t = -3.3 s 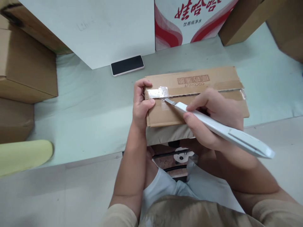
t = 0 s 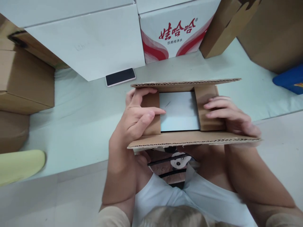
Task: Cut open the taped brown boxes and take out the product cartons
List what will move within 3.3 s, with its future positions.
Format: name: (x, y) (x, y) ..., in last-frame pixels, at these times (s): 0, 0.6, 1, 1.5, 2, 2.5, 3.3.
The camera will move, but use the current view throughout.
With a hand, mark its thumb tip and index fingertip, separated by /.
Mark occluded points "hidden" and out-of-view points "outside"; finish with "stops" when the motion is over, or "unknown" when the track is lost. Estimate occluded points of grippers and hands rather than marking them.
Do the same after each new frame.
brown cardboard box with green print: (182, 113) (182, 109) (186, 104) (189, 103) (174, 119) (150, 134) (153, 125)
left hand: (151, 112)/(164, 113) (133, 113)/(144, 107) (134, 112)/(135, 107) (126, 120)/(132, 106) (128, 112)/(138, 105) (89, 128)/(119, 129) (19, 144)/(91, 137)
right hand: (242, 125)/(201, 120) (237, 127)/(191, 125) unknown

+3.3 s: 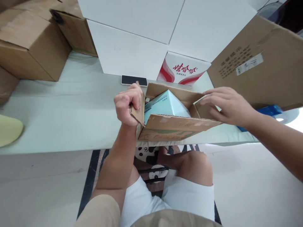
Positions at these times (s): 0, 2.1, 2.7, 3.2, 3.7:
brown cardboard box with green print: (176, 115) (169, 114) (164, 111) (151, 101) (149, 97)
white and teal product carton: (166, 107) hidden hidden (205, 150) (200, 170)
left hand: (120, 94)/(133, 111) (123, 97)/(128, 116) (185, 134)/(186, 115) (161, 118)/(157, 118) outside/(207, 185)

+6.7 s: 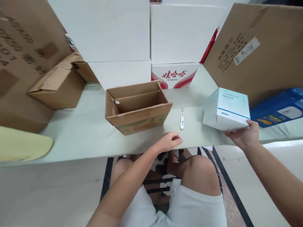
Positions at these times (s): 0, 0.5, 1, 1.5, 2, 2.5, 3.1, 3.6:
brown cardboard box with green print: (138, 108) (138, 108) (138, 108) (150, 108) (195, 110) (245, 112) (229, 89) (213, 75)
white and teal product carton: (227, 110) (210, 92) (193, 82) (188, 81) (188, 81) (188, 81) (188, 81) hidden
left hand: (183, 141)/(178, 143) (183, 134)/(180, 140) (174, 131)/(171, 138) (157, 129)/(154, 135) (161, 132)/(156, 137) (165, 134)/(161, 138) (165, 131)/(162, 135) (165, 123)/(162, 128)
right hand: (241, 118)/(231, 112) (202, 104)/(216, 97) (189, 86)/(196, 78) (166, 105)/(165, 102) unknown

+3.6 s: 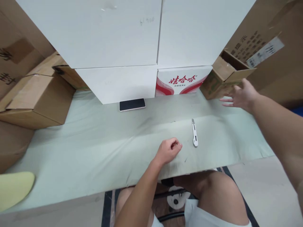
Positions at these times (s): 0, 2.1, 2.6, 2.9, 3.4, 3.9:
plain brown taped box: (38, 101) (155, 130) (171, 131) (169, 134) (171, 134) (174, 135)
left hand: (181, 145)/(177, 149) (134, 160)/(126, 151) (140, 138)/(140, 127) (145, 144)/(143, 125) (153, 146)/(148, 130) (155, 147)/(149, 136)
right hand: (237, 84)/(228, 92) (172, 135)/(167, 126) (194, 137)/(189, 127) (199, 135)/(192, 131) (192, 134)/(193, 132) unknown

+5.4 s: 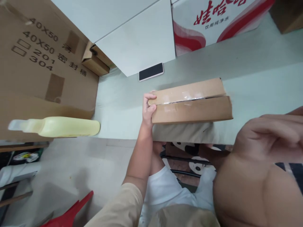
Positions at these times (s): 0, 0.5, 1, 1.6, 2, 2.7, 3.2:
white utility knife: hidden outside (161, 134) (189, 134) (192, 134) (198, 131) (202, 130)
plain brown taped box: (190, 102) (186, 111) (179, 109) (184, 105) (186, 106) stops
left hand: (154, 107)/(153, 99) (159, 109)/(160, 99) (158, 112)/(159, 101) stops
right hand: outside outside (184, 115)/(181, 112) (168, 120)/(164, 118) (167, 121)/(164, 117) (170, 118)/(167, 117) (175, 117)/(172, 117)

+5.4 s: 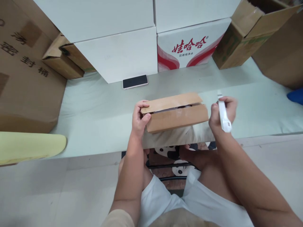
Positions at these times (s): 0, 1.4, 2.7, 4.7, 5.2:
plain brown taped box: (175, 112) (173, 112) (175, 121) (164, 131) (138, 107)
white Super Meal carton: hidden hidden (171, 120) hidden (244, 102)
left hand: (150, 116)/(147, 107) (150, 115)/(147, 107) (146, 119)/(150, 126) (122, 118)/(132, 125) (110, 116)/(120, 126)

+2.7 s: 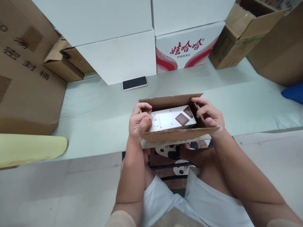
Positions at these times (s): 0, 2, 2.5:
plain brown taped box: (175, 119) (165, 128) (140, 106)
white Super Meal carton: (171, 118) hidden (240, 99)
left hand: (147, 117)/(151, 125) (124, 117)/(134, 124) (112, 116)/(122, 126)

